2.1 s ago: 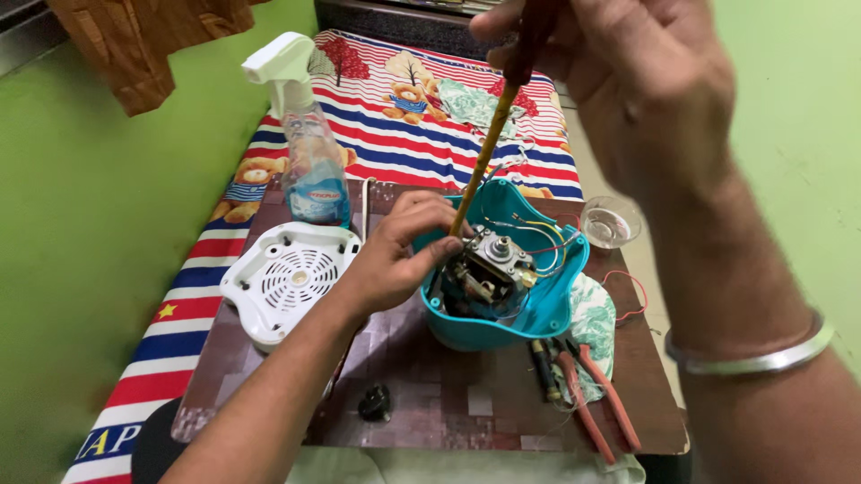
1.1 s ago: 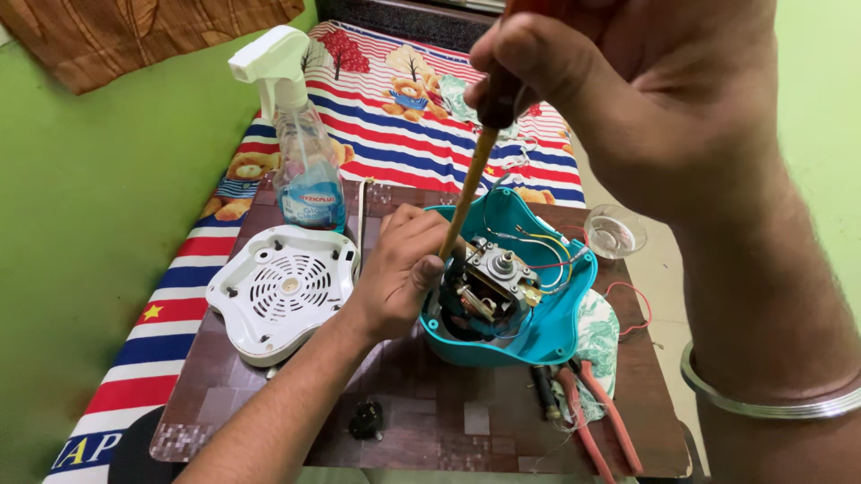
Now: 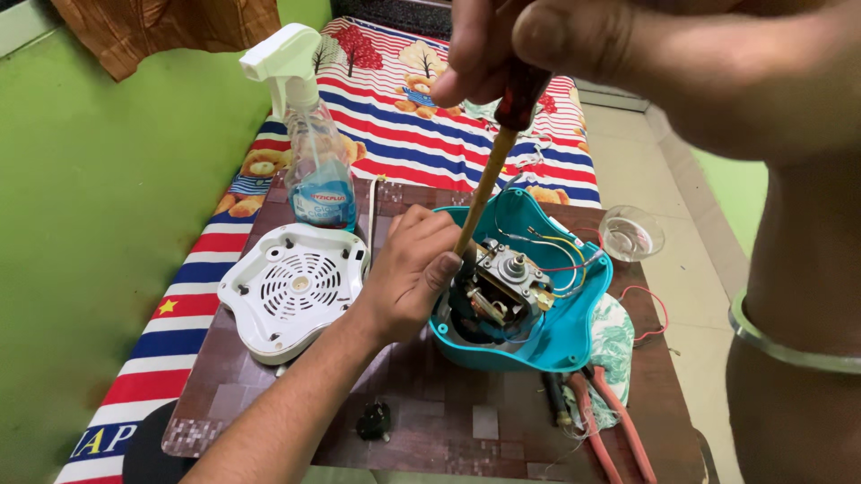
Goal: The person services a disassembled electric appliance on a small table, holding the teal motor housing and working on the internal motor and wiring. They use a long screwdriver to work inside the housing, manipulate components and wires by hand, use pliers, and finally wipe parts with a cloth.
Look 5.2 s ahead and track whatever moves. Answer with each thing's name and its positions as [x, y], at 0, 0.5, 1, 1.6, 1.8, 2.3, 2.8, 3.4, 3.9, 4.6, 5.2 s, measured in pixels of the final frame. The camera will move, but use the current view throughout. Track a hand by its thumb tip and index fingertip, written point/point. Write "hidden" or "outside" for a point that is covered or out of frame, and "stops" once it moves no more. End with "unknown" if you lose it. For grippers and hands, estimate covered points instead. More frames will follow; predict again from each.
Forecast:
long yellow-shaft screwdriver with dark red handle: [504, 140] [521, 134] [516, 143] [519, 142] [528, 135] [527, 149] [527, 171] [511, 163] [530, 153] [513, 149] [500, 176]
left hand: [461, 258]/[466, 256] [457, 258]/[462, 256] [454, 265]/[459, 262] [451, 267]/[458, 262] [453, 269]/[461, 258] [451, 268]/[466, 258] [448, 269]/[466, 259] [450, 269]/[460, 260] [451, 275]/[462, 259] stops
right hand: [522, 14]/[486, 49] outside/[570, 43] outside outside/[626, 59] outside/[604, 56] outside/[666, 82] outside/[687, 50] outside/[624, 82] outside/[652, 72] [616, 10]/[637, 107] outside/[618, 74]

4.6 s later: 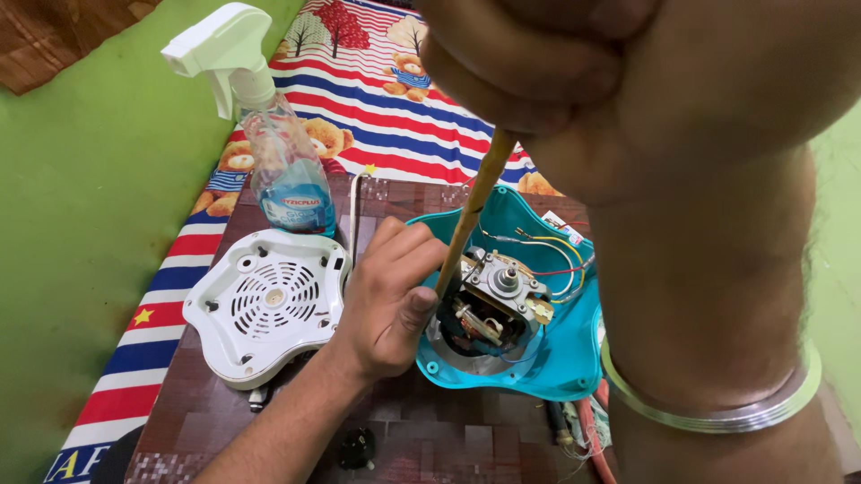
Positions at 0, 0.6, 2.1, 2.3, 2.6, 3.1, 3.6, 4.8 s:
long yellow-shaft screwdriver with dark red handle: [498, 155] [502, 188] [851, 151] outside [665, 223] [610, 308] hidden [608, 379]
teal motor housing: [507, 296] [508, 295] [510, 297] [506, 295] [481, 283] [475, 277] [476, 278] [465, 270]
left hand: [431, 296]/[447, 267] [436, 296]/[445, 270] [443, 289]/[457, 247] [446, 275]/[441, 218] [402, 228]/[426, 213] [391, 227]/[428, 229] [387, 225]/[429, 221] [386, 312]/[397, 258]
right hand: outside/[662, 94] outside/[635, 48] outside outside [841, 242]/[789, 259] [631, 295]/[628, 291] [543, 342]/[554, 255] [556, 300]/[527, 253]

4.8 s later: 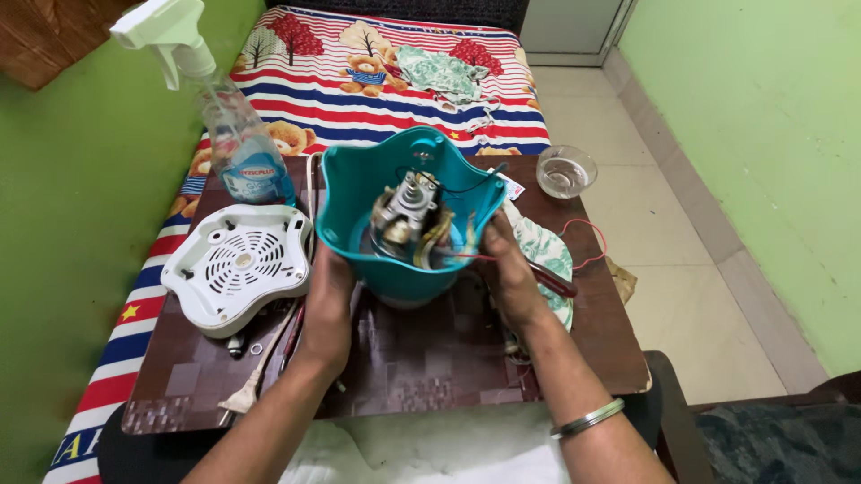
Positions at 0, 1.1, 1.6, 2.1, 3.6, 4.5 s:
left hand: [337, 252]/[350, 214] [400, 291]/[358, 219] [400, 291]/[354, 219] [426, 292]/[363, 235] [423, 276]/[409, 219] [437, 297]/[442, 229]
right hand: [489, 230]/[468, 200] [411, 297]/[458, 221] [399, 296]/[448, 221] [426, 286]/[450, 221] [421, 296]/[483, 213] [414, 294]/[475, 217]

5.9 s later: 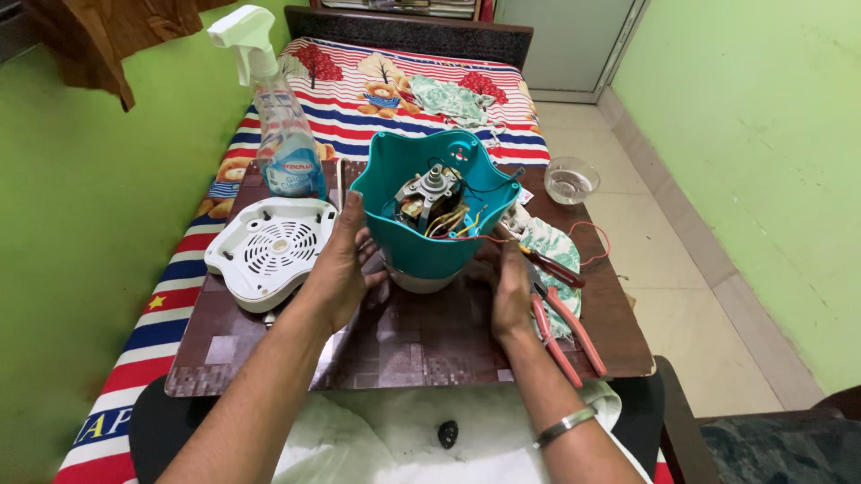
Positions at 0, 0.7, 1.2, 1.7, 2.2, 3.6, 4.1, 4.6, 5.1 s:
teal motor housing: [432, 210] [432, 210] [432, 210] [432, 210] [440, 207] [453, 204] [448, 212] stops
small black rotary switch: [448, 433] [448, 433] [448, 433] [448, 433] [448, 433] [448, 433] [447, 392] [446, 339] [445, 264]
left hand: [345, 202]/[365, 209] [353, 191]/[389, 205] [362, 208]/[351, 202] [307, 254]/[274, 223] [416, 235]/[373, 199] [378, 171]/[389, 167] [480, 450]/[480, 442] [444, 453]/[459, 435] [429, 247]/[444, 232]
right hand: [513, 240]/[488, 221] [511, 231]/[468, 241] [528, 228]/[490, 227] [549, 217]/[530, 206] [532, 201]/[499, 190] [541, 225]/[512, 209] [564, 212]/[552, 200] [559, 215]/[547, 205] [556, 204]/[552, 186]

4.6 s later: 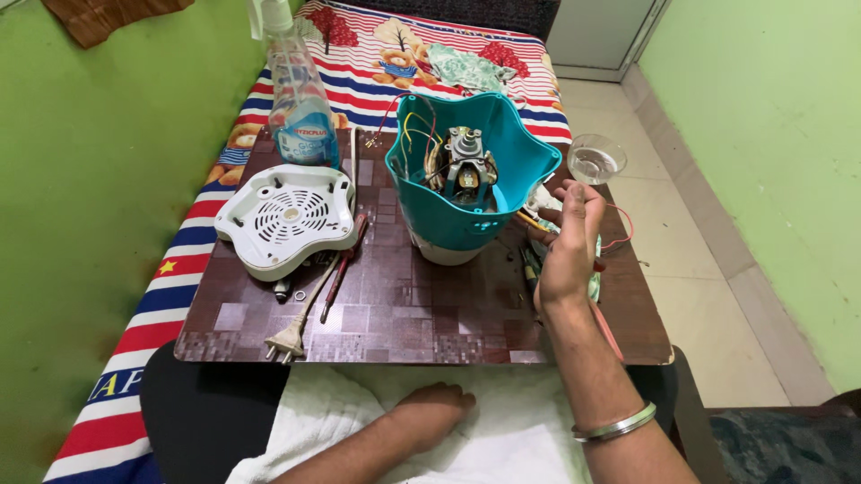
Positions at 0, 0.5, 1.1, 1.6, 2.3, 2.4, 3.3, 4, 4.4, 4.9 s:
small black rotary switch: [458, 311] [463, 233] [507, 170] [499, 175] [488, 182] [488, 185] [481, 198] stops
left hand: [448, 429]/[463, 412] [445, 217]/[463, 201] [512, 145]/[523, 147] [513, 173]/[522, 151] [475, 190]/[490, 171] [474, 189]/[489, 175] [471, 199]/[484, 184] [481, 196]/[475, 182] [478, 197]/[487, 171] [282, 299]/[310, 290]
right hand: [582, 192]/[568, 182] [582, 178]/[579, 159] [525, 185]/[527, 168] [537, 201]/[537, 159] [513, 201]/[508, 172] [512, 196]/[505, 169] [499, 210]/[505, 200] [495, 207]/[494, 202] [486, 212]/[499, 202] [490, 215]/[500, 205]

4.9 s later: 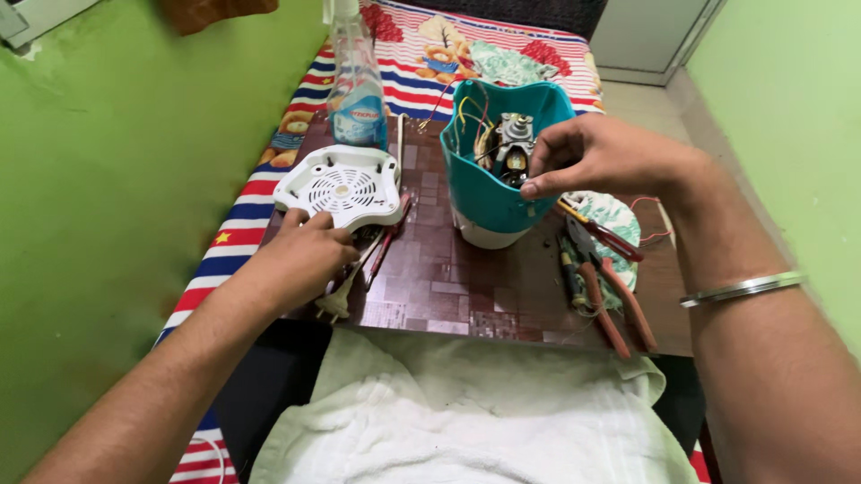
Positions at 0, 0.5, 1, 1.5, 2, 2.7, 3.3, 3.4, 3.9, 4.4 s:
small metal nut: hidden hidden hidden hidden hidden hidden [539, 223] [528, 224] [522, 212] hidden
left hand: [327, 268]/[352, 263] [335, 263]/[349, 262] [465, 185]/[468, 172] [538, 164]/[531, 151] [534, 158]/[526, 147] [545, 152]/[525, 157] [505, 213]/[544, 180] [503, 210]/[545, 180] [509, 213]/[543, 177] [509, 215]/[549, 172]
right hand: [528, 197]/[538, 189] [525, 198]/[538, 189] [524, 200]/[538, 191] [530, 198]/[538, 137] [529, 191]/[547, 151] [543, 166]/[542, 143] [539, 226]/[546, 226] [532, 228]/[547, 215] [519, 215]/[514, 222] [524, 214]/[511, 221]

